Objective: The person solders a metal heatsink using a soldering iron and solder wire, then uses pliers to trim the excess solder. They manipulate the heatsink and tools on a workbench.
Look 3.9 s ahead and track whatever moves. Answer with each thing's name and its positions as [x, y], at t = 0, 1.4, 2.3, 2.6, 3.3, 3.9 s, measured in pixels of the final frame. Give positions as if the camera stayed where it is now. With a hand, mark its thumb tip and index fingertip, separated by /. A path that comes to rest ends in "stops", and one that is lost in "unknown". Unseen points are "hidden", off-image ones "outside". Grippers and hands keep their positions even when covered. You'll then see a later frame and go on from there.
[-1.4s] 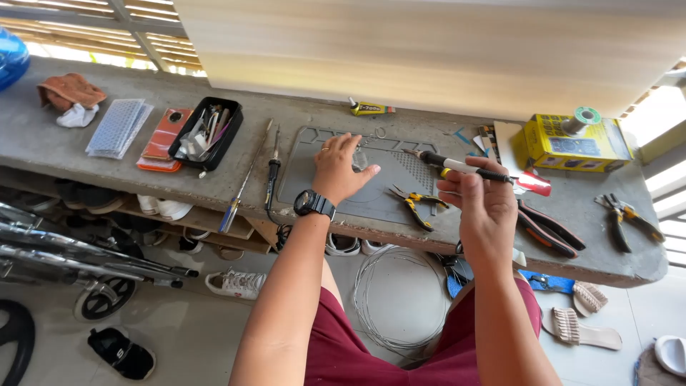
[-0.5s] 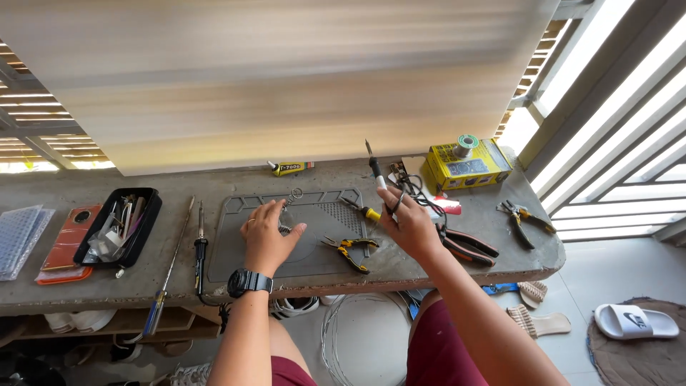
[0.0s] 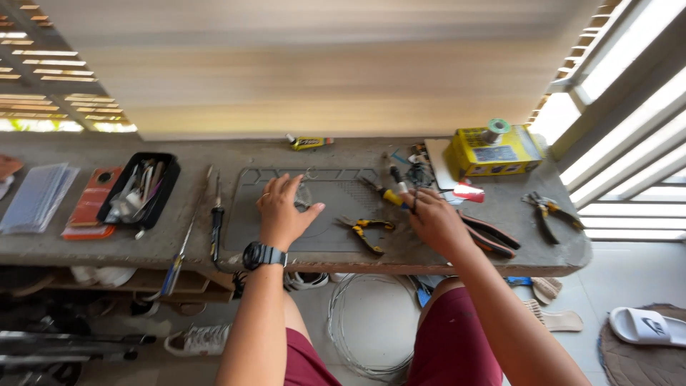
white and black soldering iron with cord: [398, 179] [393, 183] [393, 183] [393, 183] [407, 182] [346, 174]
left hand: [320, 206]/[300, 178] [251, 195]/[245, 183] [280, 184]/[286, 176] [278, 188]/[286, 179] [278, 190]/[287, 181] [273, 207]/[271, 183]
right hand: [409, 211]/[401, 192] [321, 187]/[303, 168] [358, 187]/[352, 177] [400, 193]/[394, 186] [418, 195]/[416, 184] [363, 172]/[361, 162]

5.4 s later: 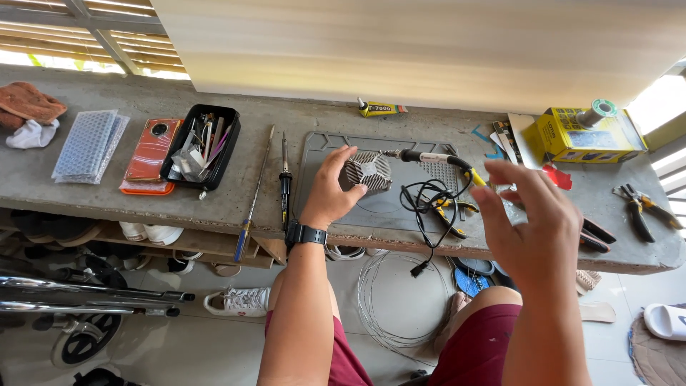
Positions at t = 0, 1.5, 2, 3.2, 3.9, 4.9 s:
white and black soldering iron with cord: [427, 158] [427, 158] [427, 158] [427, 158] [427, 158] [443, 143]
left hand: [363, 186]/[357, 150] [364, 193]/[350, 155] [365, 195]/[348, 153] [388, 175]/[381, 153] [359, 174]/[360, 153] [343, 179]/[341, 162]
right hand: [479, 186]/[488, 169] [430, 255]/[426, 254] [428, 255]/[424, 254] [445, 200]/[466, 164] [428, 260]/[424, 256] [453, 241]/[453, 232]

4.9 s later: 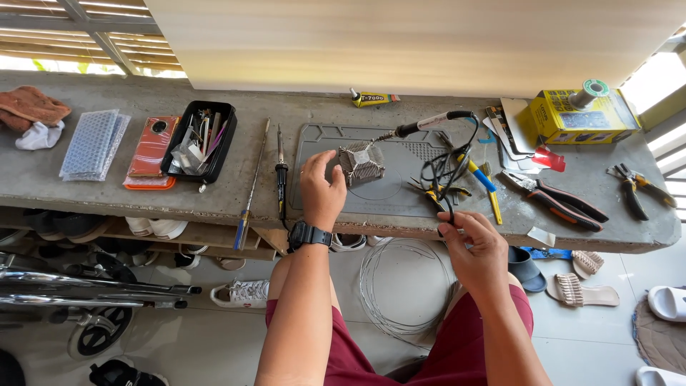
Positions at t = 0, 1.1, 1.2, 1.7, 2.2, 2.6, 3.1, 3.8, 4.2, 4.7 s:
left hand: [336, 168]/[334, 151] [348, 167]/[347, 152] [349, 168]/[347, 151] [343, 164]/[341, 149] [340, 165]/[338, 151] [348, 169]/[342, 148] [361, 181]/[337, 140] [364, 180]/[340, 139] stops
right hand: [443, 224]/[442, 215] [432, 231]/[431, 221] [425, 233]/[424, 223] [426, 233]/[422, 222] [424, 228]/[420, 217] [431, 225]/[423, 214] stops

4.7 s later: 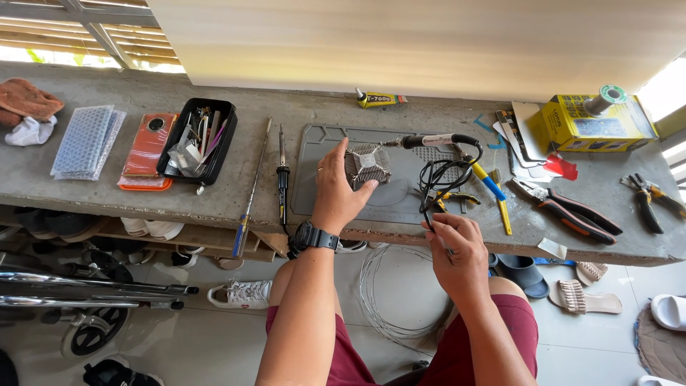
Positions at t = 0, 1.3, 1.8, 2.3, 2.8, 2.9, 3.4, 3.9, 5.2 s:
white and black soldering iron with cord: [429, 140] [432, 138] [432, 137] [434, 139] [473, 126] [474, 112] [414, 126] [403, 137] [403, 137]
finned metal heatsink with wire coil: [368, 165] [375, 163] [382, 164] [382, 164] [382, 161] [381, 164] [380, 161] [375, 163] [398, 286]
left hand: [373, 183]/[345, 138] [386, 160]/[381, 138] [395, 148]/[398, 135] [397, 147]/[399, 137] [395, 147]/[396, 133] [384, 148]/[387, 124] [375, 147]/[383, 140] [390, 185]/[380, 143] [418, 330]/[418, 263]
right hand: [433, 233]/[426, 221] [431, 234]/[425, 225] [414, 234]/[412, 207] [425, 164]/[451, 140] [467, 124]/[462, 117] [462, 116]/[455, 118] [411, 128]/[419, 134] [392, 156]/[390, 127] [453, 254]/[438, 241]

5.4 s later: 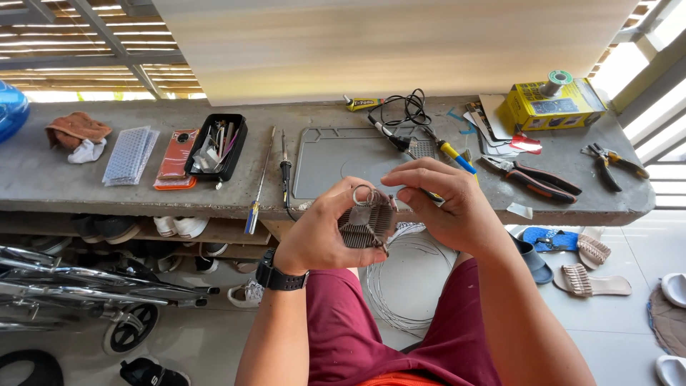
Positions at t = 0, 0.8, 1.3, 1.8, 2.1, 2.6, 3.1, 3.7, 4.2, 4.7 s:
finned metal heatsink with wire coil: [367, 220] [377, 225] [370, 217] [360, 213] [357, 211] [362, 215] [367, 205] [364, 204] [385, 197] [372, 197]
left hand: [386, 257]/[386, 206] [394, 262]/[398, 203] [392, 248]/[392, 196] [377, 240]/[365, 196] [367, 233]/[366, 189] [362, 235]/[373, 197] [359, 226]/[376, 189] [357, 227]/[376, 188] [401, 221]/[398, 180] [383, 220]/[383, 170]
right hand: [399, 189]/[384, 182] [397, 201]/[393, 199] [391, 193]/[384, 185] [371, 188]/[365, 175] [367, 175]/[362, 169] [381, 176]/[374, 166] [391, 213]/[391, 200] [392, 213]/[387, 204] [405, 194]/[408, 186] [388, 178]/[391, 184]

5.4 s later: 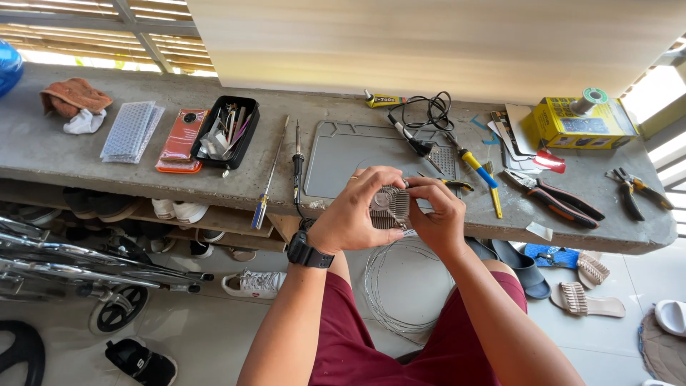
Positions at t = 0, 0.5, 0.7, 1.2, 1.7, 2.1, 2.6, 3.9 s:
finned metal heatsink with wire coil: [389, 207] [382, 195] [388, 200] [367, 243] [361, 264] [368, 169] [391, 184] [397, 187]
left hand: [401, 235]/[403, 188] [380, 207]/[385, 161] [383, 206]/[385, 170] [360, 252]/[368, 217] [352, 238]/[361, 236] [367, 143]/[361, 137] [392, 169]/[394, 166] [413, 200]/[407, 164]
right hand: [406, 194]/[408, 192] [407, 196]/[405, 194] [409, 203]/[407, 202] [390, 250]/[384, 248] [378, 263]/[377, 269] [387, 177]/[387, 185] [405, 189]/[409, 190] [413, 197]/[417, 182]

